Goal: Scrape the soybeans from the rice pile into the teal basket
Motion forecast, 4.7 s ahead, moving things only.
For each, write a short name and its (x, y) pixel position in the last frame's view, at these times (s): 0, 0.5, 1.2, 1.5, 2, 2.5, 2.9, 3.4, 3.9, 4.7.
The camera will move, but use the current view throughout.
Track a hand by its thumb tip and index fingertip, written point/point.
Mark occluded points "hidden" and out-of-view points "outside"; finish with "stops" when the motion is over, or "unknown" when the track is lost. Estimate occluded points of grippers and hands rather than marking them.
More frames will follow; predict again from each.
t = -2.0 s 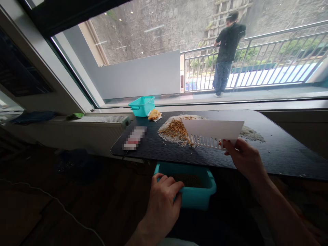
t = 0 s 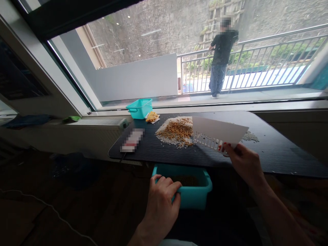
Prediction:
white slotted plastic scraper: (217, 135) (213, 135) (223, 139) (253, 143) (229, 159) (203, 148) (209, 144) (213, 137) (213, 138) (208, 139)
right hand: (221, 144)/(222, 149) (217, 144)/(218, 149) (228, 148)/(228, 149) (257, 158)/(260, 167) (233, 174)/(233, 174) (209, 160)/(208, 163) (216, 156)/(217, 161) (218, 145)/(219, 150) (218, 147)/(220, 152) (214, 149)/(215, 153)

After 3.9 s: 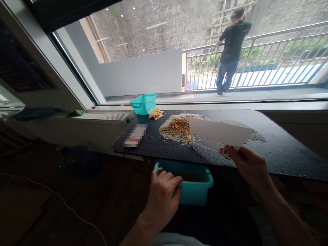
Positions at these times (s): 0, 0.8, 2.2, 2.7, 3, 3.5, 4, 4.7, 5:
white slotted plastic scraper: (218, 136) (213, 137) (215, 131) (215, 135) (216, 139) (215, 137) (213, 136) (219, 141) (214, 144)
right hand: (223, 146)/(224, 151) (219, 147)/(219, 152) (217, 140)/(218, 144) (218, 144)/(219, 148) (221, 149)/(220, 150) (220, 146)/(218, 148) (218, 145)/(216, 145) (225, 152)/(222, 152) (221, 152)/(220, 152)

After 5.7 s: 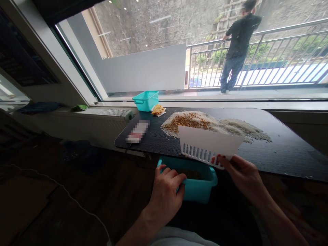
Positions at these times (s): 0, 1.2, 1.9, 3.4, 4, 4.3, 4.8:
white slotted plastic scraper: (209, 145) (235, 135) (239, 128) (229, 121) (221, 131) (230, 132) (248, 140)
right hand: (216, 154)/(214, 154) (236, 147)/(237, 153) (239, 139)/(239, 145) (233, 129)/(231, 135) (225, 141)/(226, 148) (233, 143)/(235, 150) (254, 154)/(257, 163)

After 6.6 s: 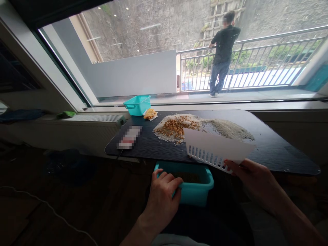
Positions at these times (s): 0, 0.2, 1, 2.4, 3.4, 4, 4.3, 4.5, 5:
white slotted plastic scraper: (216, 148) (218, 142) (206, 138) (222, 132) (221, 143) (210, 148) (211, 150) (214, 150) (209, 142)
right hand: (223, 161)/(226, 167) (223, 155)/(225, 162) (212, 148)/(215, 155) (225, 143)/(228, 150) (226, 155)/(231, 165) (217, 158)/(222, 166) (219, 163)/(222, 169) (220, 164)/(223, 170) (217, 156)/(219, 163)

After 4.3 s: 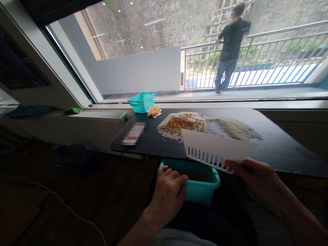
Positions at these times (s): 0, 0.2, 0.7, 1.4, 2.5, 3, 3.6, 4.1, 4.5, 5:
white slotted plastic scraper: (216, 149) (219, 148) (214, 141) (220, 137) (204, 148) (203, 129) (202, 131) (204, 137) (230, 144) (201, 135)
right hand: (224, 162)/(226, 168) (226, 163)/(227, 170) (222, 155)/(224, 162) (225, 147)/(229, 156) (215, 156)/(214, 159) (210, 139)/(212, 146) (208, 141)/(210, 146) (212, 145)/(213, 151) (233, 157)/(236, 164) (208, 144)/(211, 152)

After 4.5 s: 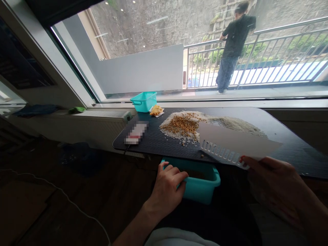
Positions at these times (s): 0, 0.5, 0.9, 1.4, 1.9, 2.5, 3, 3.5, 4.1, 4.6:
white slotted plastic scraper: (235, 144) (205, 135) (201, 134) (234, 133) (220, 134) (220, 133) (218, 136) (209, 135) (217, 140) (240, 134)
right hand: (238, 158)/(241, 165) (212, 144)/(215, 152) (209, 144)/(211, 150) (236, 145)/(237, 152) (227, 142)/(228, 149) (226, 143)/(228, 152) (226, 147)/(228, 156) (217, 145)/(220, 152) (226, 152)/(228, 159) (240, 145)/(240, 151)

